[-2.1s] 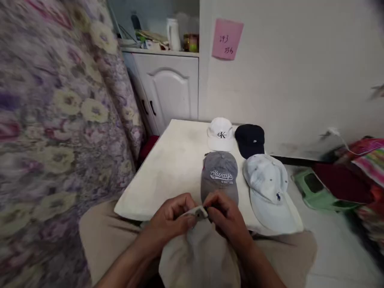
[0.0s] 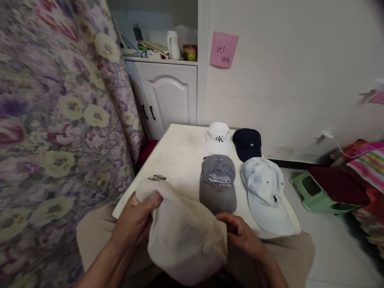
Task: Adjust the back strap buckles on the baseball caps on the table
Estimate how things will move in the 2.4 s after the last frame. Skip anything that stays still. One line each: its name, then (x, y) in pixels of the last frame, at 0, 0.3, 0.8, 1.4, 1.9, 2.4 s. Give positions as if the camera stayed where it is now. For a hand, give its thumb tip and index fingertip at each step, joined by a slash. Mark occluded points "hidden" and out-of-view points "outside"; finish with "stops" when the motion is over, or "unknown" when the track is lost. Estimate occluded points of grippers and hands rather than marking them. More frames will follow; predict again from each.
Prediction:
beige baseball cap: (186, 236) (185, 226) (180, 227) (172, 221) (171, 200) hidden
left hand: (164, 196)/(164, 190) (163, 178)/(164, 174) unknown
right hand: (219, 235)/(213, 222) (211, 253)/(204, 235) (209, 225)/(197, 219) (199, 218)/(189, 213) (192, 205)/(184, 196) (175, 219)/(176, 218)

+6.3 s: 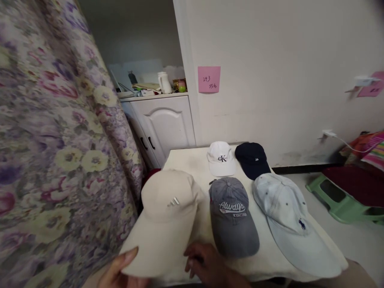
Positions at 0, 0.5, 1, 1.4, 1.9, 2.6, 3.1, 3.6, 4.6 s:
beige baseball cap: (166, 219) (179, 142) (183, 166) (181, 170) (182, 172) (186, 175) stops
left hand: (139, 236)/(144, 215) (171, 157)/(169, 148) (177, 182)/(174, 173) (174, 186)/(173, 179) (177, 192)/(177, 186) (176, 197)/(176, 193) (186, 214)/(187, 209) (206, 218)/(206, 215) (216, 198)/(216, 190)

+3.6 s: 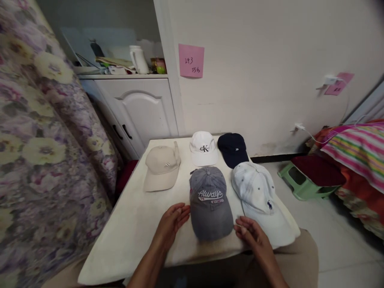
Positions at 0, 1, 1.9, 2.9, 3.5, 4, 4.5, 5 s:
gray Always baseball cap: (211, 201) (209, 208) (232, 264) (213, 279) (217, 284) stops
left hand: (183, 209)/(184, 206) (191, 189)/(193, 181) (190, 237)/(181, 237) (211, 263)/(210, 262) (209, 254)/(204, 247) (208, 250)/(209, 259) (212, 252)/(208, 260) (210, 248)/(205, 254)
right hand: (243, 226)/(240, 220) (238, 222)/(233, 220) (262, 224)/(247, 221) (238, 251)/(229, 228) (217, 254)/(214, 242) (215, 257)/(213, 244) (214, 263)/(212, 249) (216, 255)/(212, 244)

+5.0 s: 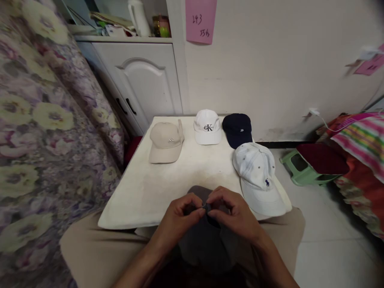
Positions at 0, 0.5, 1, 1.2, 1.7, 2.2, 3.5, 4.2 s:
left hand: (205, 209)/(200, 213) (204, 208)/(200, 212) (204, 208)/(197, 209) (203, 211)/(195, 211) (206, 212)/(200, 206) (206, 206)/(204, 199) (207, 211)/(203, 204) (210, 211)/(205, 203)
right hand: (210, 214)/(208, 206) (210, 208)/(208, 203) (207, 206)/(206, 200) (206, 210)/(209, 206) (211, 209)/(213, 207) (209, 209)/(208, 204) (212, 208)/(204, 202) (217, 197)/(213, 201)

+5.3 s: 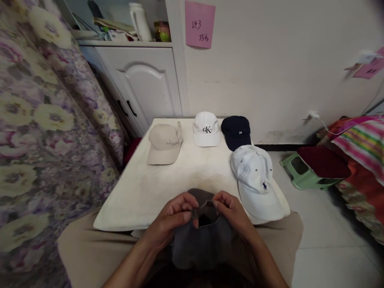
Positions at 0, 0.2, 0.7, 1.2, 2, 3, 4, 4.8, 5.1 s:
gray Always baseball cap: (202, 236) (201, 228) (202, 229) (201, 218) (195, 199) (190, 186) (180, 154) (159, 134) (159, 138)
left hand: (192, 213)/(195, 207) (182, 202)/(184, 194) (176, 191)/(174, 184) (166, 208)/(178, 203) (166, 177)/(165, 173) (176, 172)/(178, 170) (167, 159)/(168, 144) (148, 145)/(146, 137) (147, 152)/(147, 144)
right hand: (213, 201)/(215, 205) (223, 194)/(221, 196) (233, 247)/(217, 232) (228, 186)/(218, 183) (231, 177)/(221, 176) (210, 182)/(204, 179) (211, 178)/(208, 178) (208, 178)/(206, 179) (207, 178)/(205, 179)

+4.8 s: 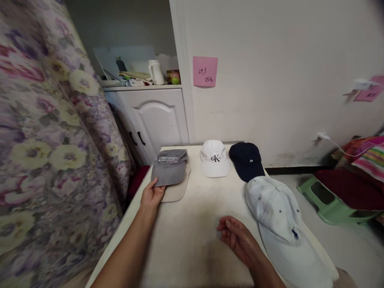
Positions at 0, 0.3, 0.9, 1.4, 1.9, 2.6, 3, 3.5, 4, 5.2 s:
gray Always baseball cap: (170, 166) (169, 171) (171, 174) stops
pale blue baseball cap: (283, 227) (283, 227) (283, 227) (283, 227) (283, 227) (283, 227) (287, 226) (243, 213) (222, 232) (225, 256)
left hand: (158, 179)/(156, 169) (157, 186)/(157, 177) (157, 195)/(158, 187) (157, 195)/(155, 195) (158, 198)/(154, 195) (256, 228)/(254, 220) (264, 222)/(266, 214) (222, 197)/(224, 193) (203, 211)/(205, 200) (190, 205)/(192, 201)
right hand: (226, 221)/(223, 221) (226, 221)/(223, 222) (226, 221)/(222, 222) (226, 223)/(223, 223) (226, 225)/(223, 225) (252, 244)/(251, 260) (249, 247)/(250, 264) (225, 270)/(228, 279) (240, 240)/(232, 238) (262, 220)/(246, 219)

